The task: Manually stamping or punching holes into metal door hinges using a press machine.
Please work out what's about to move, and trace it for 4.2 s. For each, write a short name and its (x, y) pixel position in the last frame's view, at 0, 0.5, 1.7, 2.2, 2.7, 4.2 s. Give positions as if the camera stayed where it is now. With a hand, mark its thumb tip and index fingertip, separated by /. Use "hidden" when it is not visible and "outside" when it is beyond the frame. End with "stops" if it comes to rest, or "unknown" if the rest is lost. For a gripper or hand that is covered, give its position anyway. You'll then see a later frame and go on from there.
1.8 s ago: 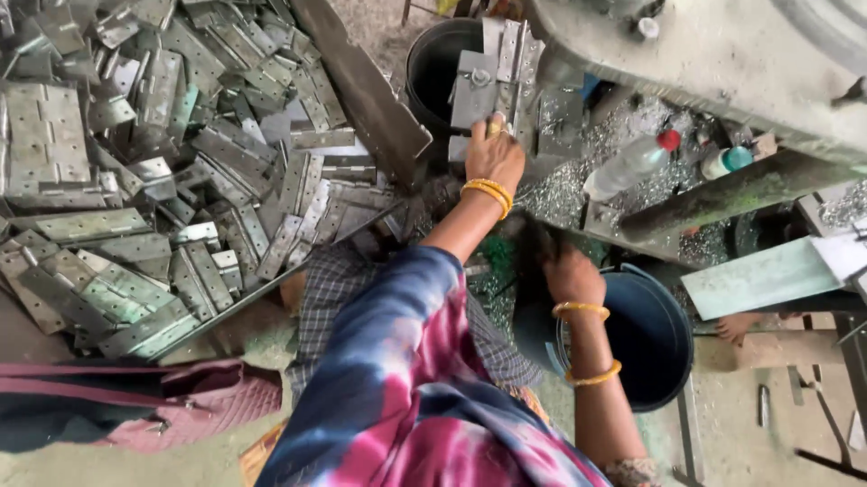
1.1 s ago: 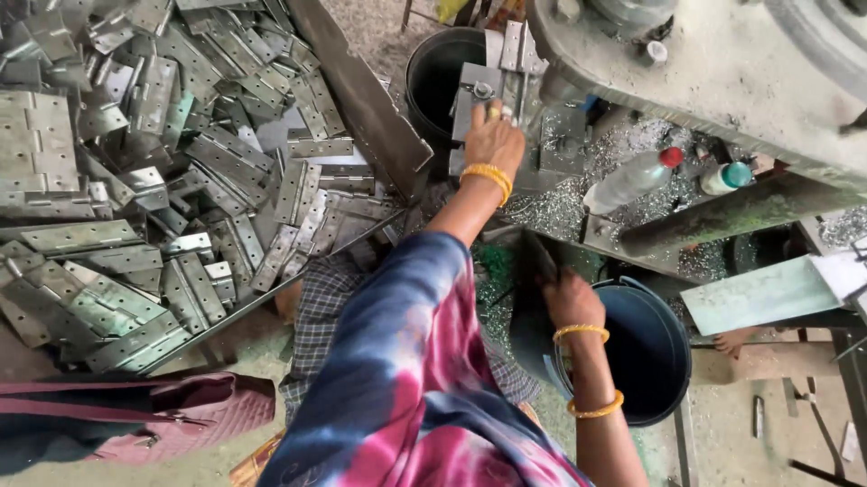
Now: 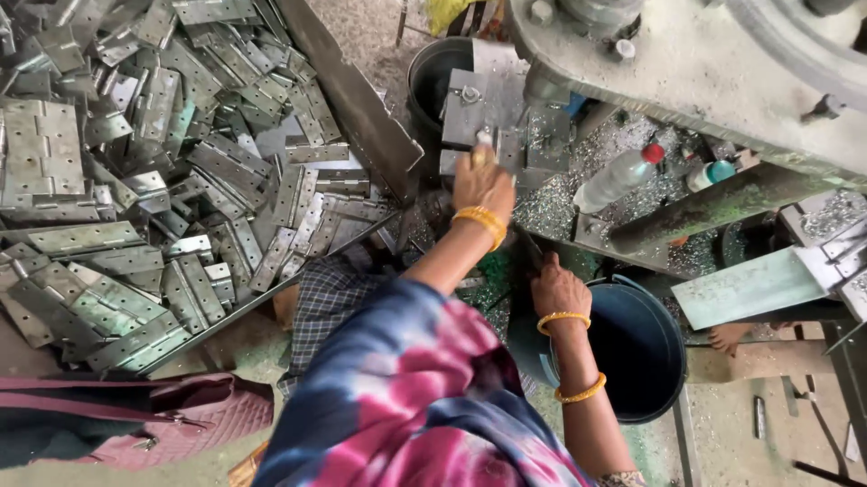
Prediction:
bent metal press lever: (531, 252) (529, 263) (529, 270) (539, 277) (534, 276) (530, 278)
steel door hinge: (499, 149) (491, 168) (499, 116) (481, 105) stops
steel door hinge: (306, 226) (306, 226) (306, 226) (306, 226) (303, 230) (497, 155)
left hand: (501, 180)/(493, 176) (501, 188)/(494, 189) (502, 145)/(497, 155) (431, 183)/(433, 156) (330, 244)/(311, 244) (502, 180)/(497, 182)
right hand: (535, 275)/(550, 267) (530, 283)/(546, 284) (530, 290)/(545, 294) (532, 302)/(553, 302) (529, 297)/(546, 302) (525, 294)/(541, 298)

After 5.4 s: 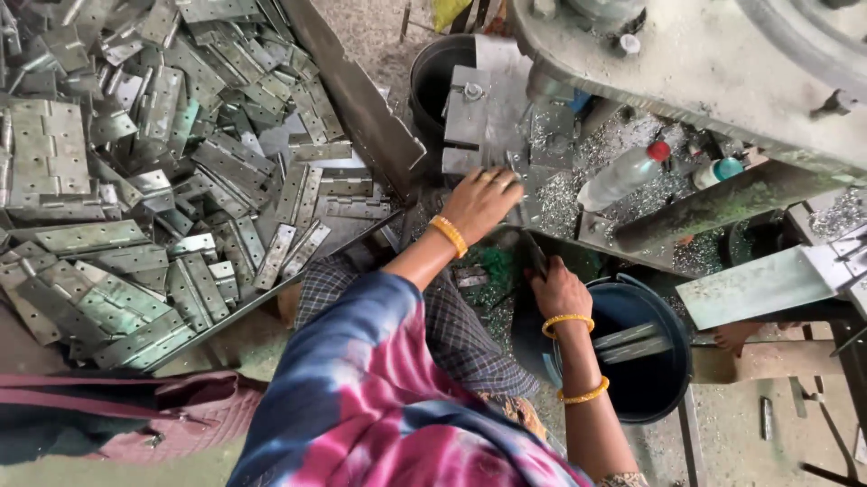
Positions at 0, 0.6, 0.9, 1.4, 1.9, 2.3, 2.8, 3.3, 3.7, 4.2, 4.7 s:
bent metal press lever: (534, 253) (539, 258) (534, 264) (534, 252) (524, 279) (528, 283) (542, 284) (538, 250) (567, 226) (537, 213) (534, 276)
steel door hinge: (507, 183) (496, 157) (495, 167) (485, 132) (497, 119) (501, 107) (511, 110) stops
steel door hinge: (275, 257) (275, 257) (275, 257) (275, 257) (275, 257) (275, 257) (282, 260) (301, 211) (478, 228) (495, 154) (503, 151)
left hand: (511, 198)/(514, 186) (498, 188)/(496, 187) (496, 184)/(493, 180) (490, 181)/(490, 182) (499, 152)/(498, 154) (501, 137)/(499, 145) (305, 260)/(292, 256) (294, 259)/(289, 255) (465, 240)/(457, 227) (503, 175)/(501, 173) (504, 183)/(502, 179)
right hand: (529, 271)/(550, 272) (534, 279)/(554, 271) (535, 281)/(551, 286) (533, 274)/(550, 274) (522, 291)/(539, 296) (522, 298)/(540, 304) (537, 301)/(554, 308) (525, 281)/(555, 253) (473, 276)/(493, 237) (542, 220)/(563, 202) (527, 292)/(541, 300)

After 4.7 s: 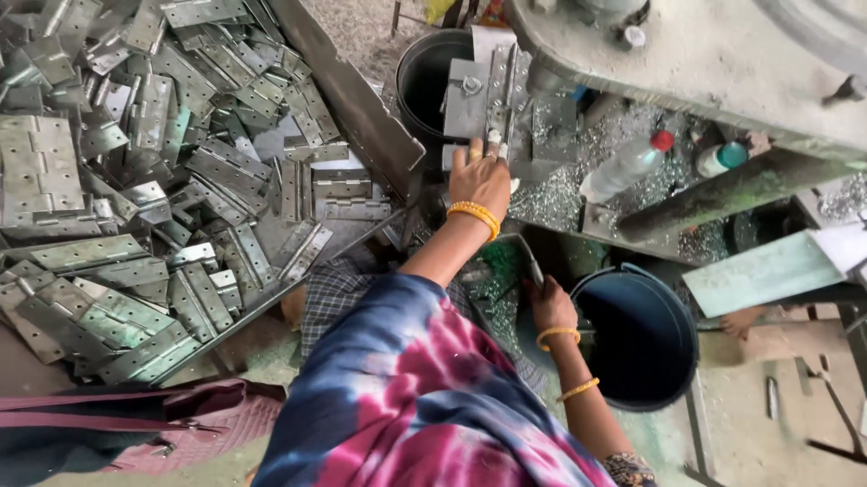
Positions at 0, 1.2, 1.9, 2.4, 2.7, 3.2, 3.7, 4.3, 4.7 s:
bent metal press lever: (532, 265) (530, 248) (534, 250) (522, 241) (521, 229) (526, 231) (532, 245) (525, 253) (526, 264)
steel door hinge: (497, 137) (500, 85) (504, 80) (502, 126) (533, 110) (493, 153) (496, 131) (499, 93) (498, 81)
left hand: (499, 172)/(497, 168) (500, 130)/(495, 126) (495, 114)/(490, 111) (490, 166)/(486, 144) (517, 118)/(517, 115) (491, 176)/(487, 168) (490, 159)/(488, 163) (501, 141)/(499, 142) (505, 116)/(499, 118)
right hand: (527, 281)/(541, 289) (525, 263)/(543, 273) (536, 266)/(548, 273) (530, 263)/(539, 257) (515, 250)/(537, 245) (522, 249)/(549, 246) (537, 264)/(552, 265) (521, 269)/(535, 274) (529, 288)/(540, 289)

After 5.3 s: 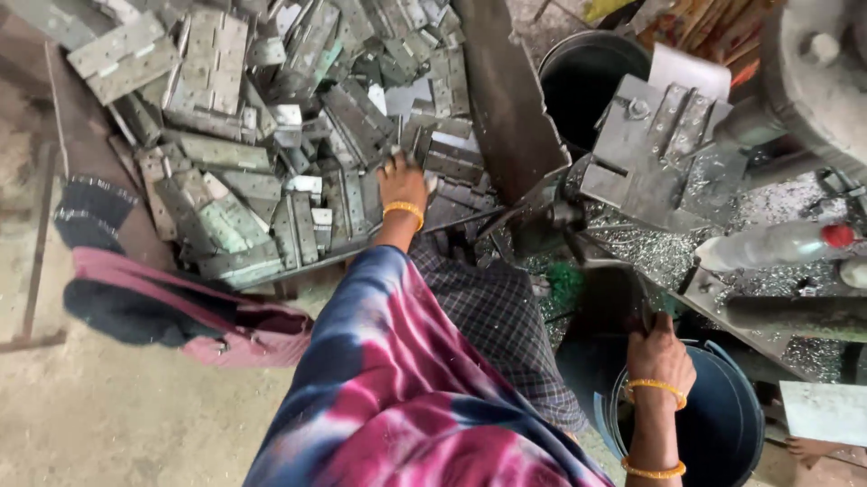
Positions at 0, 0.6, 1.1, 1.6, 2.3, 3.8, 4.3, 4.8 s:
bent metal press lever: (641, 298) (633, 291) (635, 285) (636, 281) (628, 287) (634, 279) (620, 300) (620, 290)
steel door hinge: (410, 152) (465, 165) (660, 182) (659, 160) (655, 138) (667, 158) (657, 180) (661, 151)
left hand: (426, 177)/(411, 164) (451, 179)/(455, 161) (639, 213)/(630, 211) (637, 191)/(626, 189) (643, 168)/(642, 157) (666, 177)/(659, 176) (638, 208)/(631, 200) (646, 185)/(637, 182)
right hand: (639, 325)/(659, 321) (623, 312)/(648, 313) (628, 301)/(647, 303) (627, 309)/(645, 314) (623, 296)/(632, 303) (630, 295)/(652, 299) (612, 316)/(622, 323) (615, 309)/(627, 319)

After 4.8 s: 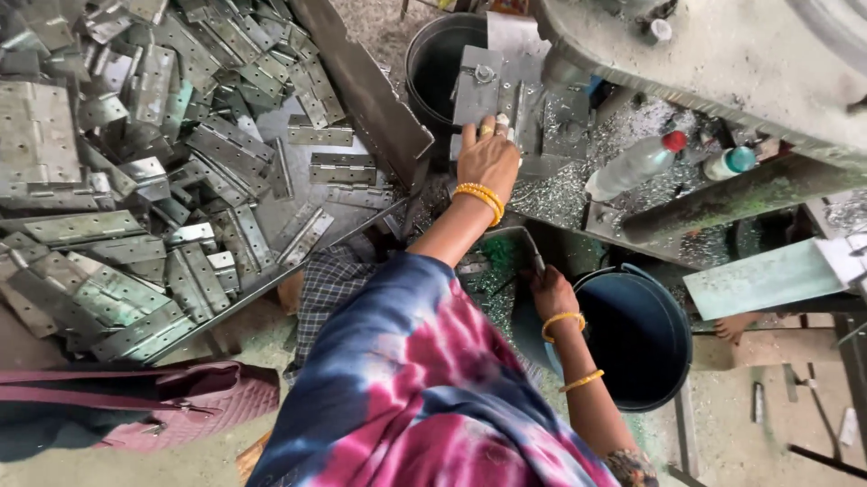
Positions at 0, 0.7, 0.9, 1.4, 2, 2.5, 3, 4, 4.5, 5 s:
bent metal press lever: (534, 253) (528, 256) (542, 249) (553, 258) (547, 258) (539, 251) (532, 269) (552, 238) (532, 264) (531, 255)
steel door hinge: (508, 119) (512, 93) (516, 90) (521, 81) stops
steel door hinge: (305, 235) (305, 235) (305, 235) (305, 235) (313, 230) (514, 147) (514, 141) (522, 133) (517, 117) (516, 95)
left hand: (513, 153)/(507, 152) (511, 136)/(508, 134) (514, 124)/(507, 131) (454, 154)/(461, 130) (318, 241)/(302, 218) (523, 163)/(511, 155) (514, 163)/(510, 157) (514, 171)/(504, 171) (518, 160)/(511, 151) (522, 135)/(515, 128)
right hand: (533, 271)/(547, 278) (531, 273)/(541, 279) (535, 270)/(551, 276) (548, 282)/(568, 288) (540, 288)/(561, 279) (536, 272)/(554, 270) (529, 289)/(539, 287) (550, 251)/(566, 252) (533, 285)/(541, 286) (527, 272)/(538, 276)

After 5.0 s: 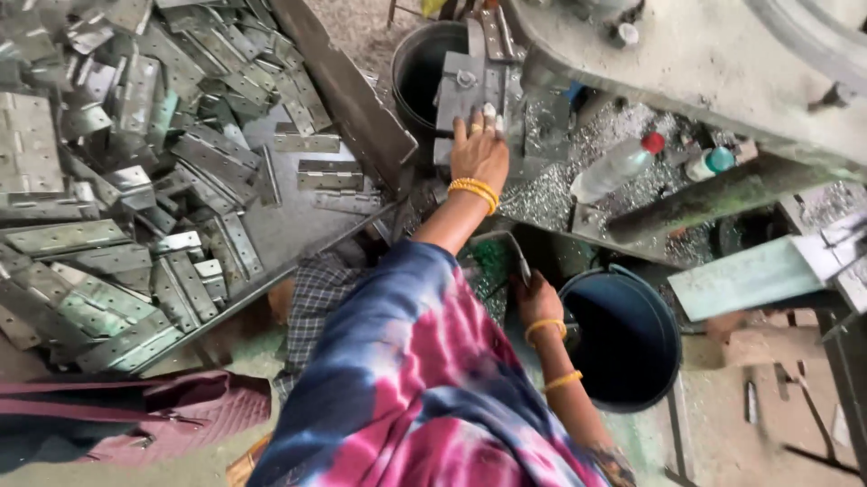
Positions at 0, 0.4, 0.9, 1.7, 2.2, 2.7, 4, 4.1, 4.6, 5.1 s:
bent metal press lever: (522, 261) (520, 266) (531, 248) (523, 266) (524, 271) (524, 264) (543, 256) (541, 260) (534, 251) (527, 257)
steel door hinge: (493, 106) (501, 82) (510, 188) (491, 149) (495, 131) (496, 115) (489, 110) stops
steel door hinge: (308, 141) (308, 141) (308, 141) (308, 141) (308, 141) (308, 141) (332, 178) (337, 168) (318, 163) (495, 157)
left hand: (504, 144)/(499, 137) (505, 122)/(499, 113) (504, 203)/(510, 193) (496, 180)/(494, 173) (499, 171)/(495, 167) (506, 165)/(502, 160) (323, 173)/(312, 162) (338, 164)/(309, 162) (310, 183)/(300, 180) (512, 196)/(517, 174)
right hand: (517, 278)/(530, 282) (516, 282)/(528, 289) (526, 270)/(547, 266) (519, 284)/(535, 289) (520, 289)/(532, 291) (525, 287)/(534, 290) (556, 259)/(584, 275) (558, 266)/(593, 268) (532, 268)/(565, 257) (520, 276)/(545, 261)

